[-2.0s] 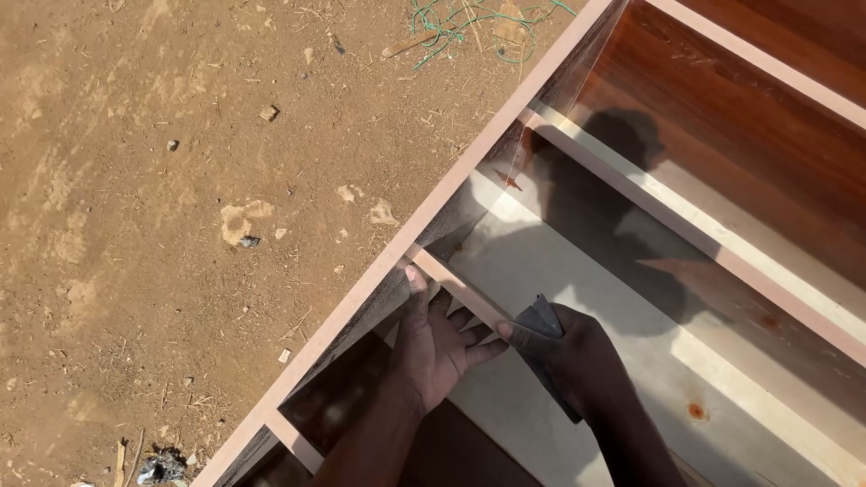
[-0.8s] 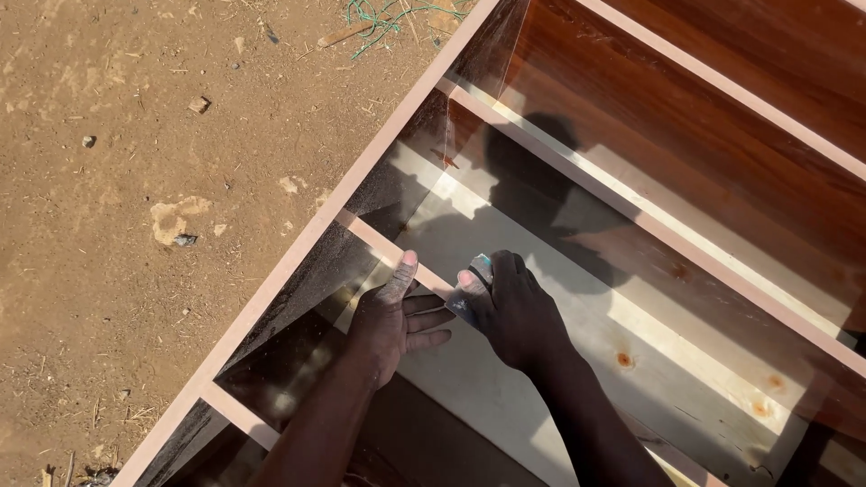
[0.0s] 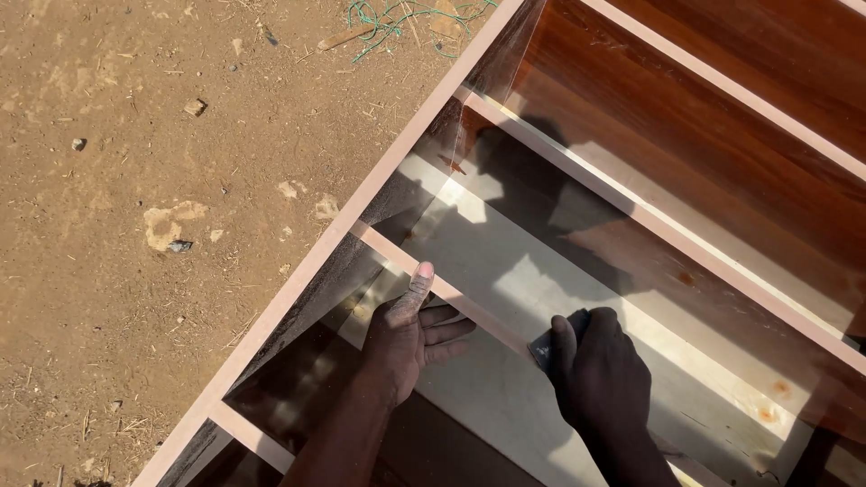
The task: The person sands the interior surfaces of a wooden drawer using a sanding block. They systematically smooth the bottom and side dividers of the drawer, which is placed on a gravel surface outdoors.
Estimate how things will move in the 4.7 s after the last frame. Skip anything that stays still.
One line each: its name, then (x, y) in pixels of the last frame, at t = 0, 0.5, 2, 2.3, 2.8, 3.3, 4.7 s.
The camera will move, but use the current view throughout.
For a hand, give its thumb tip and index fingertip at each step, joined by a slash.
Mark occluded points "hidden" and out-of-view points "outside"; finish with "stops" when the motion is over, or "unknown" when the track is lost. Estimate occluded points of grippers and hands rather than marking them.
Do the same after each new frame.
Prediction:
folded gray sandpaper: (558, 341) (526, 345) (529, 336) (541, 353) (499, 319) (746, 459) (644, 446)
left hand: (426, 268)/(456, 284) (432, 269)/(452, 287) (463, 283)/(480, 307) (460, 284)/(485, 296) (396, 276)/(451, 324) (537, 329)/(505, 370) (622, 308)/(582, 353)
right hand: (561, 319)/(585, 341) (496, 353)/(539, 349) (497, 335)/(544, 337) (518, 362)/(555, 365) (477, 330)/(517, 335) (731, 440)/(741, 440) (610, 451)/(648, 411)

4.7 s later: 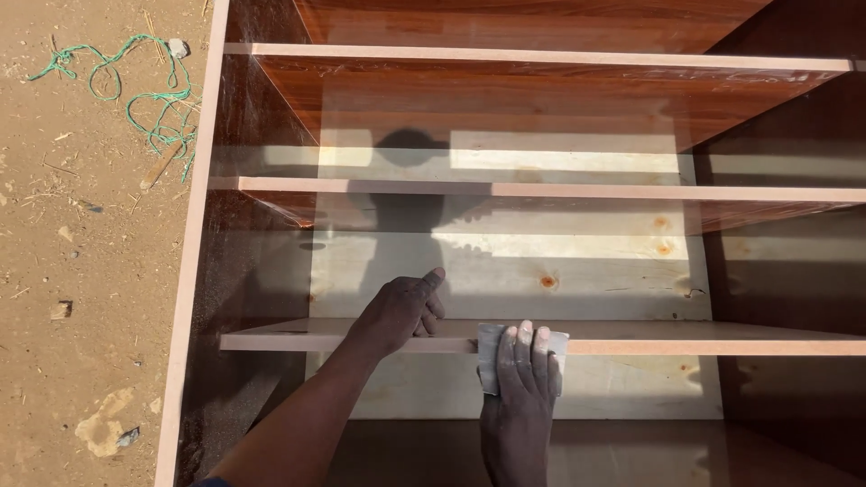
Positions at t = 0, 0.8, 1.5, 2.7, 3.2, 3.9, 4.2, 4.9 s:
folded gray sandpaper: (520, 358) (428, 378) (593, 386) (446, 397) (554, 337) (553, 383) (536, 391) (544, 383)
left hand: (441, 271)/(442, 320) (423, 281)/(411, 325) (440, 296)/(409, 320) (438, 291)/(409, 324) (426, 291)/(402, 317) (430, 292)/(412, 328) (432, 292)/(412, 330) (425, 290)/(408, 329)
right hand: (502, 379)/(506, 331) (433, 410)/(428, 374) (592, 341)/(592, 360) (443, 352)/(448, 381) (603, 336)/(573, 337) (548, 335)/(545, 366) (550, 338)/(542, 379) (557, 338)/(564, 380)

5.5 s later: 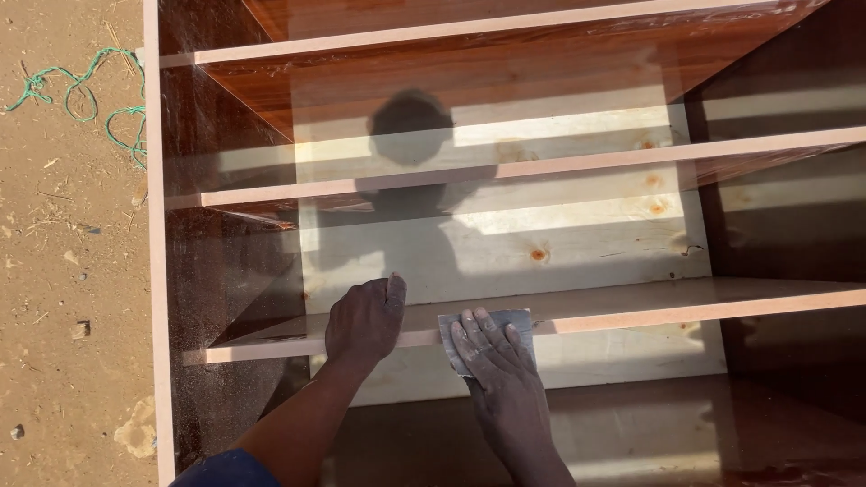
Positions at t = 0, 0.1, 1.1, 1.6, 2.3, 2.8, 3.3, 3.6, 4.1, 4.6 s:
folded gray sandpaper: (487, 342) (603, 330) (575, 349) (534, 322) (664, 337) (600, 326) (425, 334) (446, 349) (479, 321) (438, 317)
left hand: (394, 273)/(387, 317) (393, 276)/(391, 313) (398, 284)/(390, 316) (378, 302)/(394, 284) (403, 289)/(392, 311) (400, 274)/(386, 306) (341, 311)/(358, 332) (351, 357)/(353, 330) (348, 318)/(334, 355) (349, 335)/(351, 350)
right hand: (481, 351)/(475, 315) (561, 329)/(569, 295) (620, 353)/(609, 352) (550, 333)/(539, 325) (663, 336)/(704, 312) (563, 338)/(571, 299) (385, 359)/(398, 325) (416, 353)/(410, 323) (460, 350)/(475, 293) (409, 347)/(435, 306)

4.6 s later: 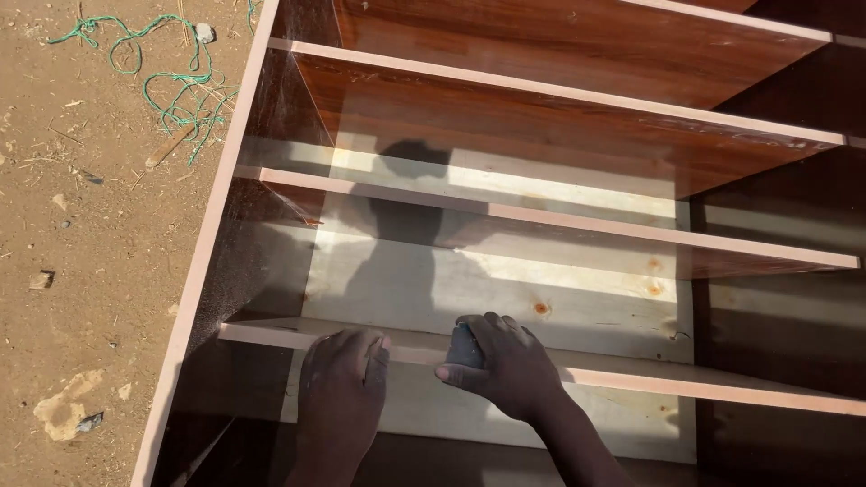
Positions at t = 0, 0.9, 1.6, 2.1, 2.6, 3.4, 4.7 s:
folded gray sandpaper: (465, 346) (588, 388) (667, 393) (603, 423) (608, 430) (571, 420) (638, 418)
left hand: (382, 345)/(377, 361) (523, 308)/(503, 344) (548, 336)/(524, 364) (568, 342)/(531, 357) (570, 337)/(534, 362) (569, 341)/(534, 360) (566, 333)/(537, 362)
right hand: (436, 371)/(461, 336) (558, 412)/(570, 369) (650, 409)/(659, 386) (644, 383)/(642, 404) (612, 405)/(626, 426) (577, 374)/(570, 399) (653, 384)/(645, 413)

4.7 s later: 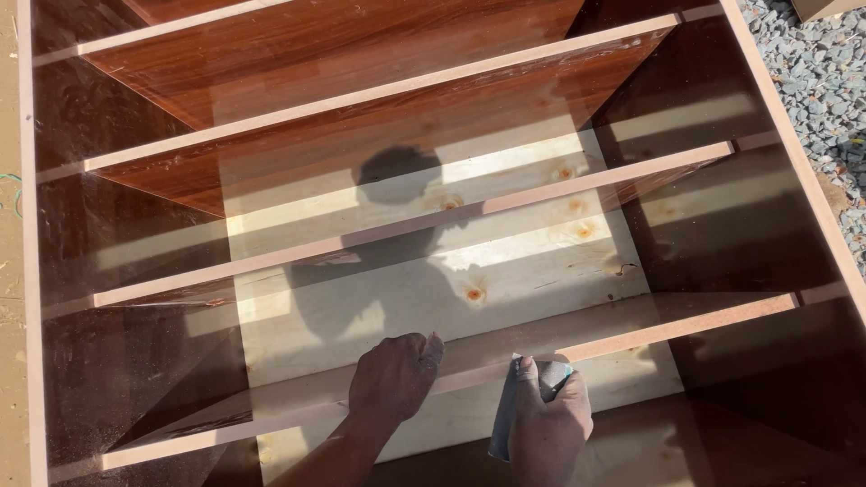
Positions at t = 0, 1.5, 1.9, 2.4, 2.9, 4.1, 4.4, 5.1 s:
folded gray sandpaper: (525, 399) (607, 387) (504, 353) (486, 369) (569, 396) (419, 429) (397, 425) (400, 431)
left hand: (434, 337)/(412, 377) (435, 340)/(410, 379) (419, 346)/(409, 378) (420, 342)/(405, 373) (449, 352)/(411, 379) (383, 335)/(411, 357) (381, 339)/(419, 368) (397, 362)/(418, 373)
right hand: (530, 359)/(535, 389) (611, 345)/(628, 388) (552, 357)/(526, 359) (508, 351)/(508, 369) (566, 353)/(577, 390) (406, 403)/(420, 427) (384, 401)/(402, 429) (382, 402)/(400, 412)

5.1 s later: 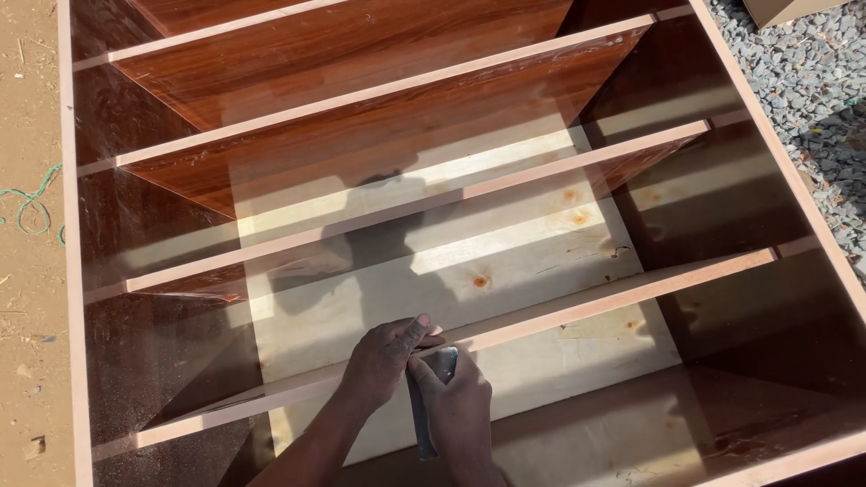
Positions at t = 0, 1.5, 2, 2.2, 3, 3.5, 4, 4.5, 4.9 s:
folded gray sandpaper: (429, 383) (640, 317) (689, 284) (715, 246) (724, 250) (650, 278) (641, 306) (625, 327) (675, 317)
left hand: (426, 315)/(441, 333) (574, 266)/(577, 308) (569, 265)/(566, 310) (564, 265)/(570, 306) (549, 297)/(540, 290) (547, 286)/(541, 312) (561, 266)/(568, 307) (565, 274)/(549, 311) (568, 272)/(550, 310)
right hand: (412, 356)/(427, 368) (622, 293)/(629, 307) (680, 290)/(688, 285) (724, 266)/(716, 216) (699, 258)/(704, 238) (644, 305)/(642, 267) (628, 337)/(630, 290) (623, 302)/(624, 311) (657, 283)/(655, 296)

